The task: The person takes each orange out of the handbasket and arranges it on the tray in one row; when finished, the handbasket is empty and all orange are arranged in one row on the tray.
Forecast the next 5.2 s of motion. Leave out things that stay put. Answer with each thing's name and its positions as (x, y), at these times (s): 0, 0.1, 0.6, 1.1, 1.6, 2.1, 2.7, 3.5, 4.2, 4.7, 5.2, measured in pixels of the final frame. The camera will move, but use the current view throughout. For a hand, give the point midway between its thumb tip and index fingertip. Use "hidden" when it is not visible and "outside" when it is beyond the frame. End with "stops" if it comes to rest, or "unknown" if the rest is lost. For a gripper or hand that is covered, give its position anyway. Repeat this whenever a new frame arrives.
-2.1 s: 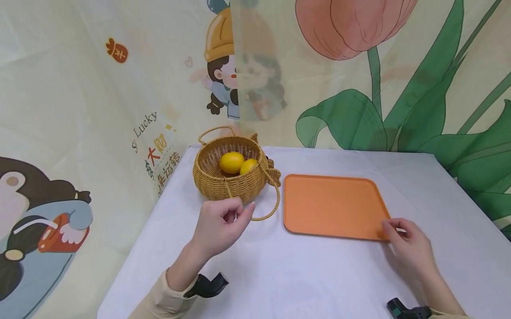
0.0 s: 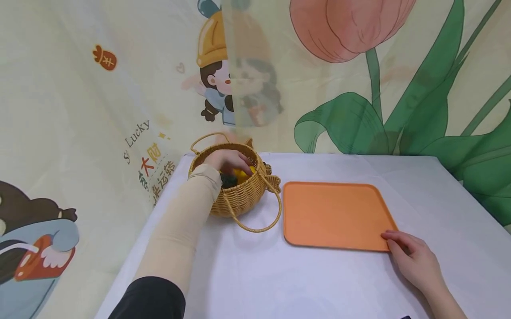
yellow orange: (246, 174) (246, 174) (246, 174) (247, 175) (248, 175) (247, 172) (242, 165) (281, 155) (329, 195) (341, 195) (348, 194)
left hand: (250, 171) (250, 172) (251, 175) (254, 172) (252, 175) (252, 171) (250, 162) (285, 151) (334, 188) (344, 187) (349, 185)

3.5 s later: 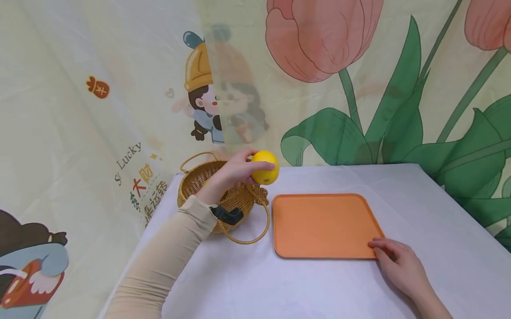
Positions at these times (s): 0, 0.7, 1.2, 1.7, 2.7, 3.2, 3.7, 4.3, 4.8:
yellow orange: (264, 167) (313, 204) (326, 204) (333, 202) (338, 197) stops
left hand: (268, 163) (317, 197) (328, 196) (333, 194) (337, 188) stops

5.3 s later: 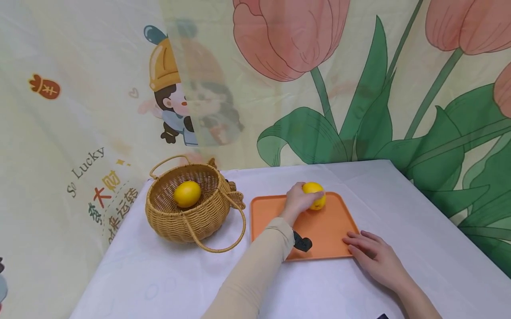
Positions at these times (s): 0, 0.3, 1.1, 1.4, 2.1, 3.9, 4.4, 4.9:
left hand: (313, 188) (313, 189) (313, 188) (313, 188) (316, 186) (187, 186) (193, 190) (200, 192)

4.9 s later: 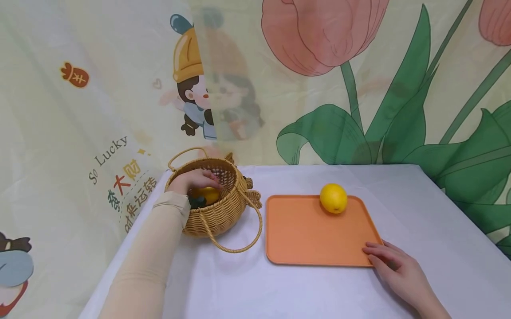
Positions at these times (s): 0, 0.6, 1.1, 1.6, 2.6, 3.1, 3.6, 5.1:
yellow orange: (207, 193) (203, 193) (208, 192) (211, 184) (211, 183) (211, 183) (210, 182) (209, 176)
left hand: (216, 187) (205, 184) (212, 185) (215, 175) (215, 174) (215, 174) (215, 174) (214, 168)

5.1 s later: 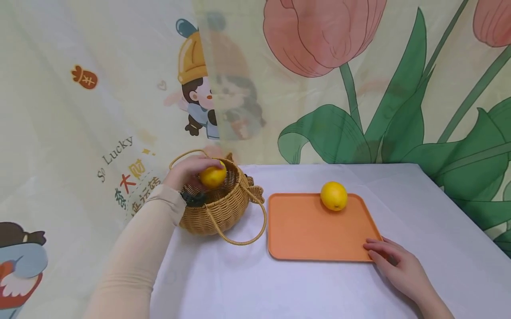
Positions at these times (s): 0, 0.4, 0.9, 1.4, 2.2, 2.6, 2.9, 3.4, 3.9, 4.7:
yellow orange: (212, 175) (227, 163) (247, 161) (257, 158) (301, 185) (303, 194) stops
left hand: (217, 167) (234, 155) (254, 152) (265, 150) (307, 177) (308, 185) stops

